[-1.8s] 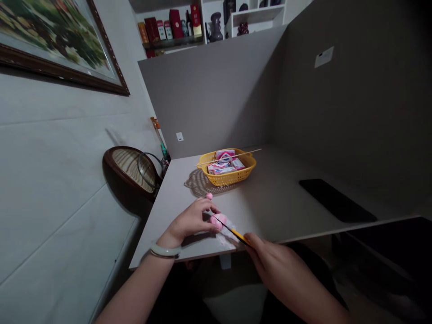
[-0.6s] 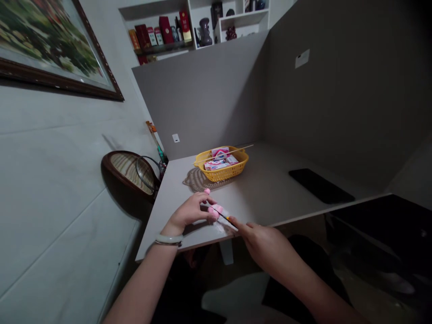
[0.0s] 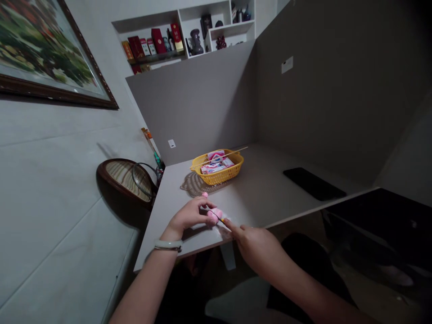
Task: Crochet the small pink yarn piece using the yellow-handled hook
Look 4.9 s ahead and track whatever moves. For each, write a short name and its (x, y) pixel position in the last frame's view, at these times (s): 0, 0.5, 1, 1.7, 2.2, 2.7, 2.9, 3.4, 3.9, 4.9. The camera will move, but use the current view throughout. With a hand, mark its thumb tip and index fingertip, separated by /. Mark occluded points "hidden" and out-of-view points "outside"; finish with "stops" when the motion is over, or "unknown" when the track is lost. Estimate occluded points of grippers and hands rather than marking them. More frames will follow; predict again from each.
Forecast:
yellow-handled hook tool: (222, 221) (222, 222) (227, 226) (223, 221) (224, 224) (227, 226) (230, 228) (226, 226) (224, 224) (226, 227)
right hand: (245, 238)/(227, 221) (248, 243)/(229, 224) (251, 245)/(230, 225) (249, 242)/(229, 224) (250, 244)/(228, 225) (253, 246)/(230, 227) (259, 250)/(233, 229) (252, 246)/(230, 227) (250, 244)/(228, 223) (252, 247)/(227, 225)

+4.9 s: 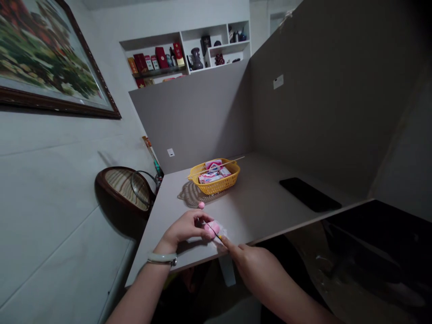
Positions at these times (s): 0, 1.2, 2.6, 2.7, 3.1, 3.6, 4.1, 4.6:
yellow-handled hook tool: (221, 238) (228, 246) (226, 240) (221, 236) (228, 243) (225, 241) (222, 238) (220, 235)
right hand: (247, 261)/(222, 237) (253, 265)/(229, 248) (247, 254)/(226, 239) (242, 252)/(223, 234) (254, 264)/(228, 241) (250, 262)/(226, 239) (246, 259)/(225, 238) (241, 255)/(223, 235)

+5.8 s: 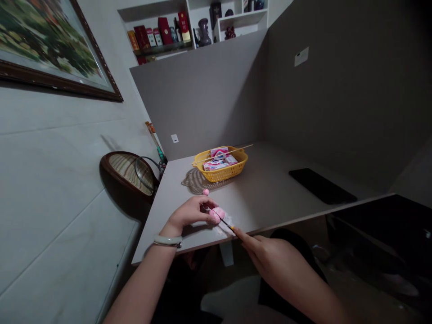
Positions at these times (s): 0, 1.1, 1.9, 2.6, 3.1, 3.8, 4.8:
yellow-handled hook tool: (231, 228) (222, 222) (222, 219) (229, 224) (224, 221) stops
right hand: (251, 245)/(229, 225) (244, 239)/(226, 221) (245, 238)/(227, 218) (253, 243)/(227, 221) (246, 239)/(227, 218) (242, 236)/(224, 217) (245, 239)/(226, 219)

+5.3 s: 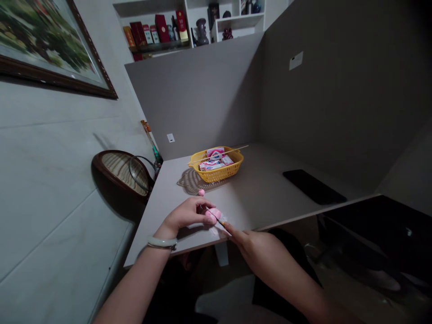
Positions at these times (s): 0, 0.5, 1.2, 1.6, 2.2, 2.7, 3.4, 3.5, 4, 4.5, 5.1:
yellow-handled hook tool: (221, 223) (228, 228) (218, 219) (218, 219) (225, 224) (227, 226) (219, 221) (226, 225) (228, 228) (226, 226) (218, 221)
right hand: (244, 241)/(223, 221) (254, 247)/(228, 224) (241, 238)/(222, 218) (240, 237)/(222, 218) (243, 240)/(225, 221) (244, 240)/(227, 221) (238, 238)/(222, 218) (245, 242)/(227, 223) (253, 246)/(229, 227) (249, 245)/(226, 225) (240, 240)/(221, 219)

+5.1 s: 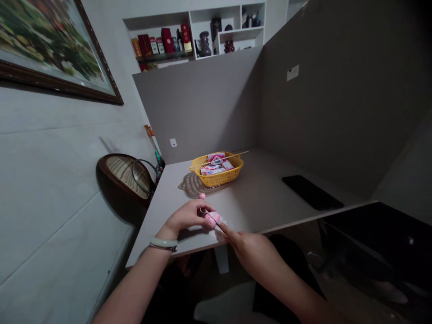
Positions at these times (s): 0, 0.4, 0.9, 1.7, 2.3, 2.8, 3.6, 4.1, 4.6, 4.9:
yellow-handled hook tool: (219, 225) (218, 226) (220, 226) (227, 233) (228, 238) (228, 235) (221, 219) (221, 226) (216, 218) (218, 218)
left hand: (212, 227)/(216, 213) (211, 221)/(205, 209) (214, 224)/(209, 218) (214, 225)/(210, 222) (213, 225)/(209, 221) (215, 224)/(210, 224) (210, 212)/(208, 216) stops
right hand: (240, 244)/(221, 223) (242, 247)/(220, 224) (245, 253)/(222, 227) (252, 256)/(229, 232) (261, 270)/(231, 239) (262, 271)/(232, 237) (242, 241)/(222, 215) (246, 253)/(223, 226) (235, 240)/(218, 216) (239, 242)/(221, 219)

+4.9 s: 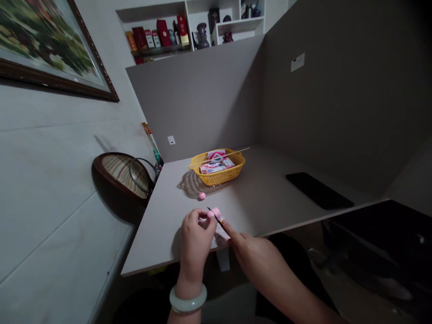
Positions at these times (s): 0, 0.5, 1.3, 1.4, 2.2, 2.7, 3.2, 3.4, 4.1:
right hand: (242, 246)/(222, 222) (236, 240)/(218, 216) (241, 244)/(220, 218) (246, 250)/(224, 223) (247, 250)/(226, 224) (245, 246)/(224, 219) (236, 238)/(218, 214) (241, 242)/(221, 219) (244, 244)/(224, 221)

